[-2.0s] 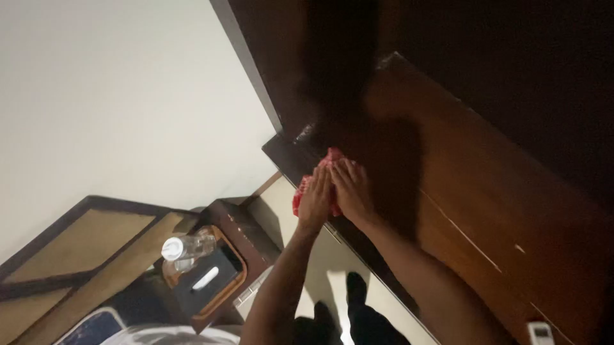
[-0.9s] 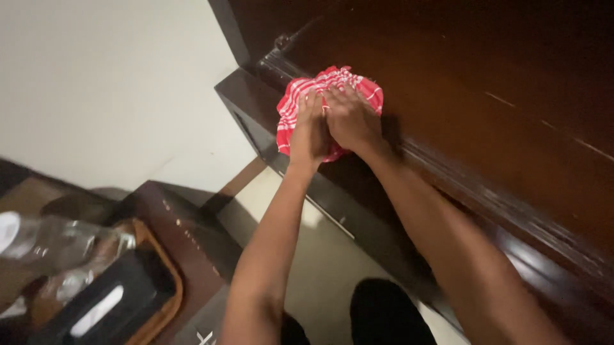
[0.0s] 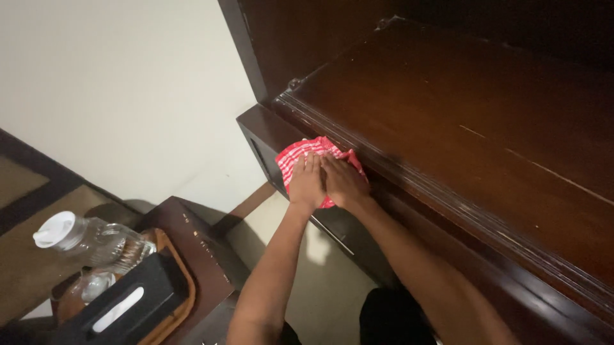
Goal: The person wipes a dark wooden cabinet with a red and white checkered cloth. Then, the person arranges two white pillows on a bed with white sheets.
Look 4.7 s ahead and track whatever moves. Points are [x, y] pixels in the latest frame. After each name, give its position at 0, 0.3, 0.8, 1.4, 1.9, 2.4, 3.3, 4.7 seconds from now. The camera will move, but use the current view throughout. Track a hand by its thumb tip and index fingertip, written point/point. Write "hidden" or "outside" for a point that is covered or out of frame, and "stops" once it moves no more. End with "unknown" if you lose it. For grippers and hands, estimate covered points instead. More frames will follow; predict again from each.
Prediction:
red and white checkered cloth: [321, 172] [319, 163] [311, 156] [306, 155] [306, 159] [307, 156] stops
left hand: [322, 175]/[317, 152] [321, 166]/[315, 149] [315, 169]/[307, 144] [311, 155]/[306, 140] [310, 157]/[302, 139] [311, 155]/[304, 140] stops
right hand: [327, 171]/[323, 157] [325, 164]/[323, 149] [316, 154]/[314, 142] [308, 154]/[310, 144] [307, 162]/[310, 149] [307, 154]/[310, 143] [307, 155]/[311, 144] [305, 152]/[304, 146]

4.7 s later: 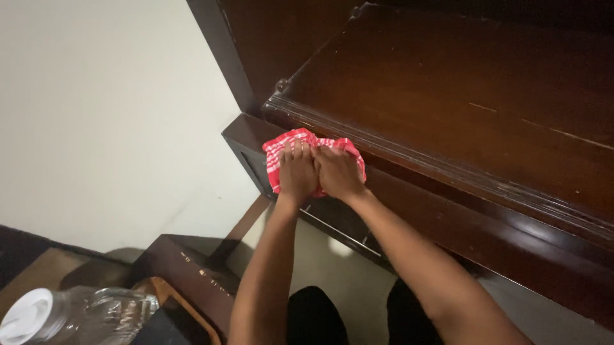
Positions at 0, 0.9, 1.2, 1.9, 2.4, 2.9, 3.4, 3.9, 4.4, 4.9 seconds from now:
red and white checkered cloth: [313, 162] [328, 173] [328, 171] [321, 164] [326, 171] [317, 163] [315, 165] stops
left hand: [319, 157]/[306, 142] [324, 179]/[317, 155] [335, 201]/[323, 159] [325, 162]/[314, 145] [327, 171]/[319, 155] [319, 160]/[308, 145] [316, 169]/[307, 153] [316, 167]/[308, 149] stops
right hand: [317, 160]/[312, 153] [337, 199]/[331, 161] [338, 175]/[330, 158] [331, 164]/[325, 156] [331, 171]/[328, 164] [324, 166]/[318, 150] [324, 169]/[319, 156] [322, 170]/[318, 147] stops

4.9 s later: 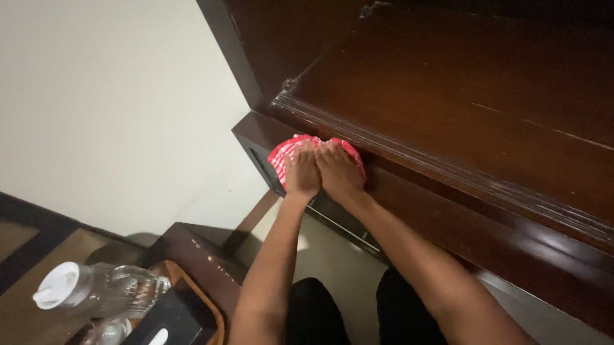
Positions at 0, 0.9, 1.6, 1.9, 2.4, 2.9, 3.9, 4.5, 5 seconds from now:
red and white checkered cloth: [316, 164] [316, 161] [320, 164] [322, 164] [331, 172] [327, 168] [376, 201] [380, 200] [379, 195]
left hand: [318, 166]/[314, 145] [322, 159]/[319, 141] [320, 177]/[310, 148] [321, 171]/[315, 148] [328, 177]/[327, 156] [326, 169]/[322, 151] [379, 196]/[376, 178] [382, 193]/[380, 175] [377, 191]/[374, 172]
right hand: [322, 166]/[318, 148] [327, 167]/[319, 146] [327, 172]/[323, 151] [324, 169]/[323, 149] [333, 178]/[336, 156] [329, 174]/[332, 153] [382, 206]/[386, 182] [391, 197]/[394, 183] [383, 199]/[390, 181]

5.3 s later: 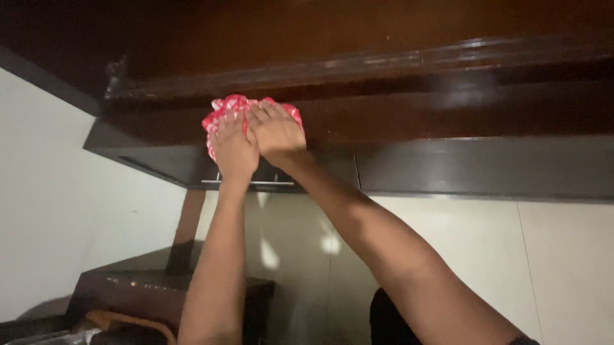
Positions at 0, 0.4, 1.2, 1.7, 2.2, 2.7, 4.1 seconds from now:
red and white checkered cloth: [251, 127] [256, 130] [304, 130] stops
left hand: [252, 134]/[242, 115] [257, 131]/[246, 109] [304, 125]/[295, 105] [304, 123]/[296, 104] [305, 123]/[297, 106] [302, 130]/[293, 113] [304, 122]/[297, 106]
right hand: [250, 131]/[249, 110] [255, 133]/[256, 111] [306, 131]/[305, 109] [306, 127]/[307, 105] [310, 124]/[308, 104] [307, 129]/[305, 111] [305, 128]/[308, 109]

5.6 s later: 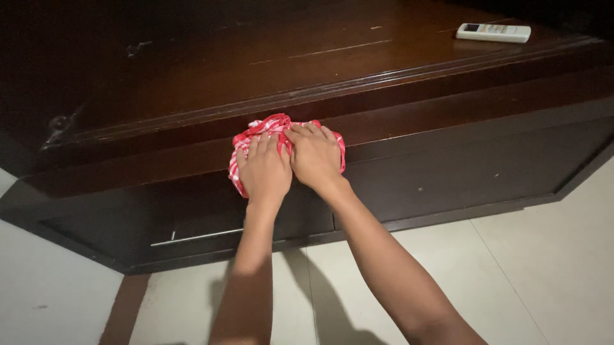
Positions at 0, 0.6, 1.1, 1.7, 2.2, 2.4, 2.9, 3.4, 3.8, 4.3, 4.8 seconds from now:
red and white checkered cloth: [286, 152] [285, 153] [289, 154] [289, 154] [291, 152] [292, 150] [298, 155] [292, 153] [293, 158] [286, 151] [286, 159]

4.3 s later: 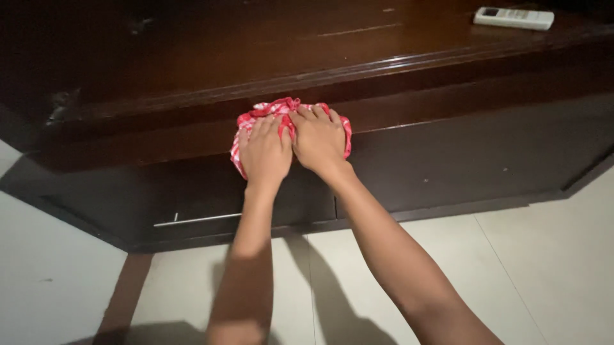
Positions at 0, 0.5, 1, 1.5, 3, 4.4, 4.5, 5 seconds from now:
left hand: [285, 130]/[276, 117] [285, 138]/[276, 126] [276, 128]/[268, 117] [275, 139]/[265, 128] [272, 129]/[264, 118] [287, 136]/[277, 126] [288, 137]/[276, 126] [285, 131]/[278, 120]
right hand: [291, 129]/[292, 113] [290, 139]/[285, 123] [283, 129]/[282, 113] [283, 140]/[278, 125] [282, 129]/[281, 114] [293, 134]/[290, 124] [292, 135]/[290, 126] [291, 130]/[291, 120]

